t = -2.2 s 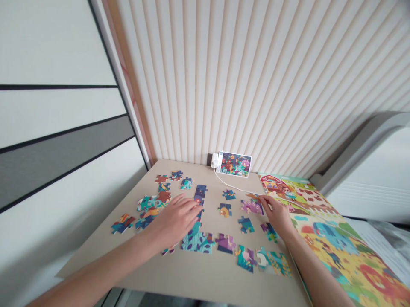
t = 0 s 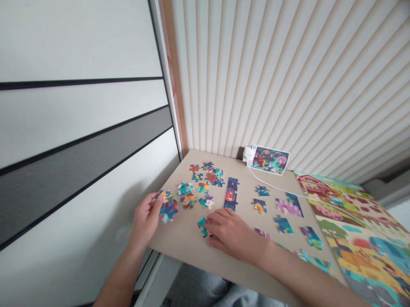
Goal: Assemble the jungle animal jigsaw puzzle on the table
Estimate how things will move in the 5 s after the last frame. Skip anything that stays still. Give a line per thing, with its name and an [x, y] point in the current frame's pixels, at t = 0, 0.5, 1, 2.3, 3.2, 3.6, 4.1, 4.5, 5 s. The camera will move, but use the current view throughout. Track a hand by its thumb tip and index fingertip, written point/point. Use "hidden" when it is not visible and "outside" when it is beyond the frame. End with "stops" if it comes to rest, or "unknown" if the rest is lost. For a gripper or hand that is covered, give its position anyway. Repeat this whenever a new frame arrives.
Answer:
dark blue multicolored puzzle piece: [168, 209] [182, 221] [186, 212] stops
orange and teal puzzle piece: [188, 200] [189, 200] [198, 196] [206, 187] stops
left hand: [164, 198]/[165, 196] [185, 210]/[185, 208] [185, 209]/[186, 206] [181, 241]/[188, 233] [207, 236]/[212, 227] stops
right hand: [208, 242]/[209, 233] [194, 209]/[189, 202] [197, 206]/[196, 192] unknown

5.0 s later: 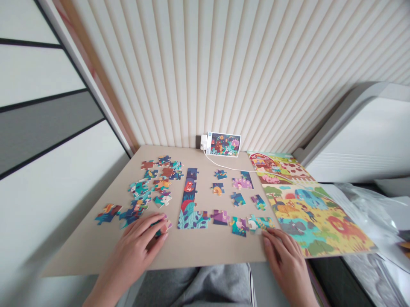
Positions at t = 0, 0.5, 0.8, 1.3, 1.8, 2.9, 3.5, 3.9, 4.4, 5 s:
purple, green and blue edge piece: [258, 201] [258, 201] [260, 202] [263, 207] stops
left hand: [164, 235]/[168, 224] [164, 236]/[168, 223] [164, 236]/[168, 223] [164, 236]/[168, 224] [197, 254]/[206, 242] [268, 266]/[266, 237] [267, 265]/[266, 237] [266, 263]/[265, 236] [249, 273]/[255, 262] [194, 234]/[200, 224]
right hand: [267, 245]/[263, 235] [262, 206]/[259, 197] [258, 204]/[254, 193] [260, 209]/[259, 205] [263, 206]/[260, 202] [264, 205]/[264, 204] [265, 207]/[263, 203] [264, 218]/[259, 216] [269, 221]/[262, 216] [252, 234]/[245, 227]

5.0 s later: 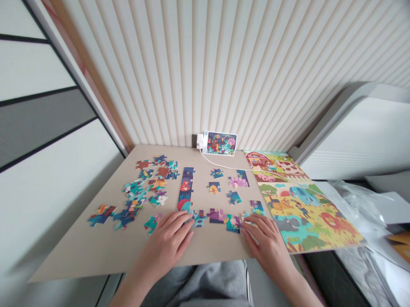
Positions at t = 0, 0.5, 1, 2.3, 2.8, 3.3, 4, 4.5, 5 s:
teal and purple piece with orange figure: [233, 223] [233, 223] [233, 223] [229, 216] [221, 214] [220, 203] stops
purple puzzle piece: [217, 216] [217, 216] [217, 216] [216, 216] [213, 214] [212, 203] stops
teal and purple piece with white figure: [158, 199] [158, 199] [158, 199] [158, 199] [158, 199] [158, 199] [160, 198] [196, 211] [234, 224]
left hand: [190, 233]/[196, 222] [189, 233]/[195, 223] [189, 233]/[195, 223] [189, 232]/[195, 224] [189, 232]/[196, 223] [184, 228]/[192, 219] [157, 205]/[159, 193] [190, 217]/[190, 201] [231, 236]/[230, 212]
right hand: [247, 231]/[241, 225] [242, 246]/[235, 240] [242, 242]/[235, 236] [235, 224]/[230, 213] [221, 220]/[214, 210] [224, 212]/[217, 204] [250, 215]/[246, 208] [253, 212]/[248, 206] [252, 212]/[248, 207]

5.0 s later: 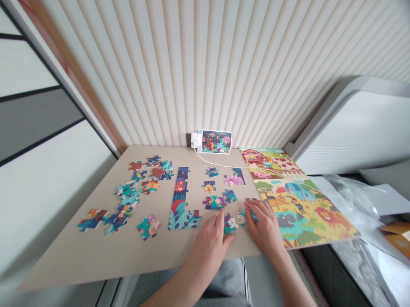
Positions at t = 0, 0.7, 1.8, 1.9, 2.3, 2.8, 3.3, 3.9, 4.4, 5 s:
teal and purple piece with orange figure: [219, 202] [219, 202] [219, 202] [219, 202] [219, 202] [217, 202] [218, 220] stops
left hand: [228, 235]/[226, 211] [228, 227]/[225, 217] [229, 236]/[231, 223] [227, 248]/[232, 240] [184, 231]/[190, 219] [185, 233]/[191, 221] stops
right hand: [247, 210]/[243, 205] [245, 212]/[239, 209] [243, 223]/[236, 217] [244, 225]/[236, 218] [237, 216]/[231, 210] [225, 208]/[221, 199] [226, 227]/[221, 211] [229, 229]/[220, 222] [232, 231]/[222, 220] [240, 235]/[231, 224]

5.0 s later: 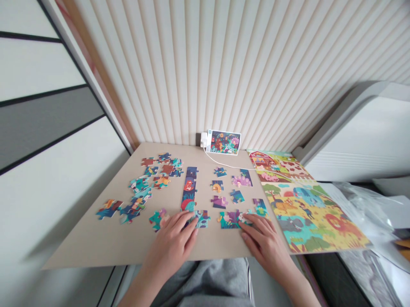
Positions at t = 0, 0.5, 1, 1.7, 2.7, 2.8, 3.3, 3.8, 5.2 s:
pink and teal puzzle piece: [159, 220] [159, 220] [159, 220] [160, 220] [216, 219] [215, 219] [216, 219] [222, 230] [160, 214]
left hand: [194, 230]/[200, 221] [194, 230]/[200, 220] [194, 230]/[200, 220] [160, 229]/[159, 211] [213, 225]/[217, 215] [212, 224]/[217, 214] [211, 228]/[216, 214] [213, 241]/[224, 226] [152, 224]/[155, 208]
right hand: [247, 235]/[238, 223] [247, 235]/[238, 224] [253, 232]/[253, 215] [257, 231]/[258, 215] [259, 231]/[257, 218] [259, 231]/[257, 218] [251, 234]/[247, 223] [231, 233]/[228, 220] [226, 207]/[222, 202]

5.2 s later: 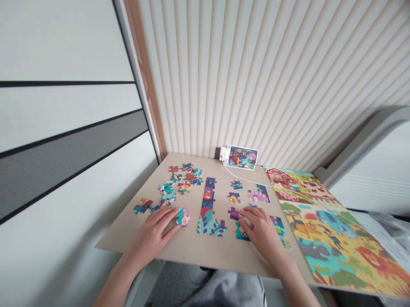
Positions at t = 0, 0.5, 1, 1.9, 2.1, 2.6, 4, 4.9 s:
purple puzzle piece: [234, 214] [234, 211] [238, 209] [242, 209] stops
light turquoise puzzle piece: [169, 196] [169, 196] [169, 196] [171, 197] [171, 197] [171, 200] [239, 214] [268, 218]
left hand: [176, 225]/[180, 210] [175, 225]/[183, 213] [156, 212]/[156, 203] [175, 199]/[167, 198] [173, 199]/[167, 197] [172, 204]/[172, 193] [220, 233]/[227, 224] [248, 261]/[253, 243]
right hand: [242, 220]/[238, 214] [238, 216]/[235, 210] [243, 214]/[240, 207] [246, 214]/[243, 207] [246, 214]/[242, 207] [245, 214]/[241, 208] [246, 212]/[242, 207] [274, 216]/[270, 213]

